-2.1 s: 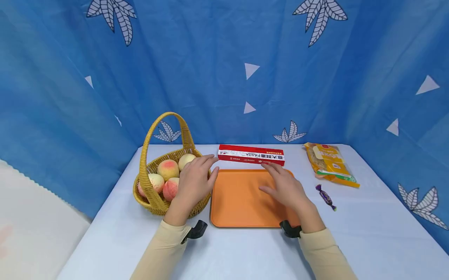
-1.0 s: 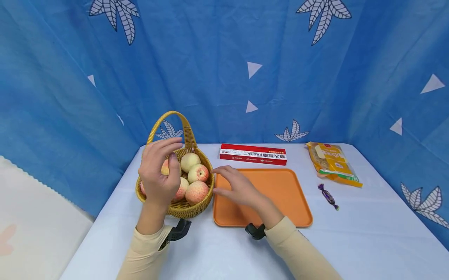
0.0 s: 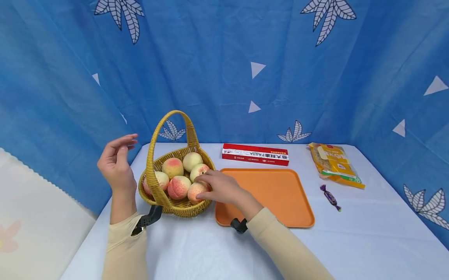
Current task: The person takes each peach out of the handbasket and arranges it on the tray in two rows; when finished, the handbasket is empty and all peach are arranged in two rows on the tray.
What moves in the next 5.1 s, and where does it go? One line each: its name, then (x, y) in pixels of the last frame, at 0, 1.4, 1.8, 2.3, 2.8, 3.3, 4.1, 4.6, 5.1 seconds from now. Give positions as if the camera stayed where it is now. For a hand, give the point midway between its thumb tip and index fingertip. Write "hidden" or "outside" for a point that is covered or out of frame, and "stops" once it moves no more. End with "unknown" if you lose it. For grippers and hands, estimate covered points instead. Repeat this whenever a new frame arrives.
pink and cream peach: (197, 193) (201, 190) (205, 188) (205, 187) (210, 177) (216, 175) (235, 171) (238, 172) (239, 173)
left hand: (123, 140) (154, 162) (156, 161) (154, 161) (153, 162) stops
right hand: (194, 192) (194, 193) (199, 188) (199, 188) (208, 174) (216, 175) (230, 169) (235, 167) (236, 171)

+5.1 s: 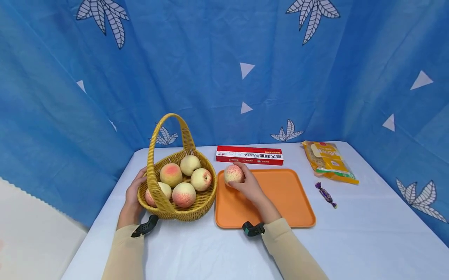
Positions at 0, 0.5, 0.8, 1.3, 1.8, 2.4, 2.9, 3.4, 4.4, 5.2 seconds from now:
pink and cream peach: (184, 195) (184, 195) (184, 195) (184, 195) (184, 195) (184, 195) (184, 195) (183, 197) (185, 192) (195, 188)
right hand: (231, 173) (226, 176) (226, 177) (226, 171) (213, 171) (190, 185) (181, 192) (180, 194) (183, 187) (193, 184)

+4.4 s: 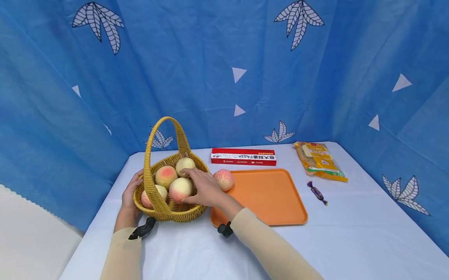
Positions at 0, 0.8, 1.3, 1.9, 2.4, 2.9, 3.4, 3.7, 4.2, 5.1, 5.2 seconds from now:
pink and cream peach: (181, 190) (190, 186) (199, 182) (216, 175) (229, 170) (239, 167) (244, 171) (245, 173) (245, 178) stops
right hand: (179, 188) (189, 185) (199, 181) (214, 170) (227, 165) (237, 164) (242, 167) (243, 170) stops

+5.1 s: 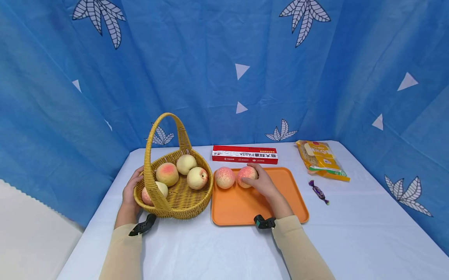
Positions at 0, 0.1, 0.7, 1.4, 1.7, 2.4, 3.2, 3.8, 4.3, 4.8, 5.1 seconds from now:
pink and cream peach: (197, 178) (197, 178) (197, 178) (197, 178) (197, 178) (197, 178) (195, 179) (193, 186) (191, 185) stops
right hand: (245, 172) (245, 171) (244, 168) (229, 168) (217, 172) (194, 178) (190, 181) stops

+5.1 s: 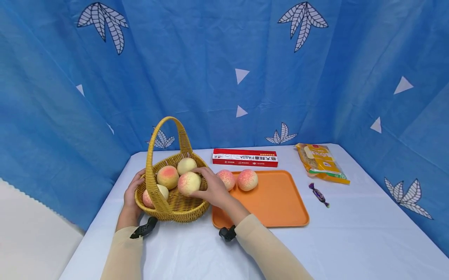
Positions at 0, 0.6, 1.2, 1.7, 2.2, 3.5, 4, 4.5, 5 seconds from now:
pink and cream peach: (189, 184) (190, 189) (202, 181) (217, 172) (229, 166) (260, 163) (267, 167) (270, 170) (269, 176)
right hand: (188, 184) (190, 189) (203, 180) (219, 172) (233, 166) (258, 159) (265, 161) (268, 165) (267, 171)

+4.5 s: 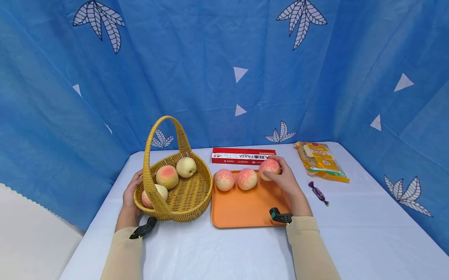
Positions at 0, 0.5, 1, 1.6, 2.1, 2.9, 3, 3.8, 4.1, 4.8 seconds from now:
pink and cream peach: (269, 170) (268, 175) (268, 177) stops
right hand: (268, 164) (266, 171) (267, 172) (264, 173) (263, 171) (253, 165) (251, 166) (232, 172) (223, 177) (205, 187)

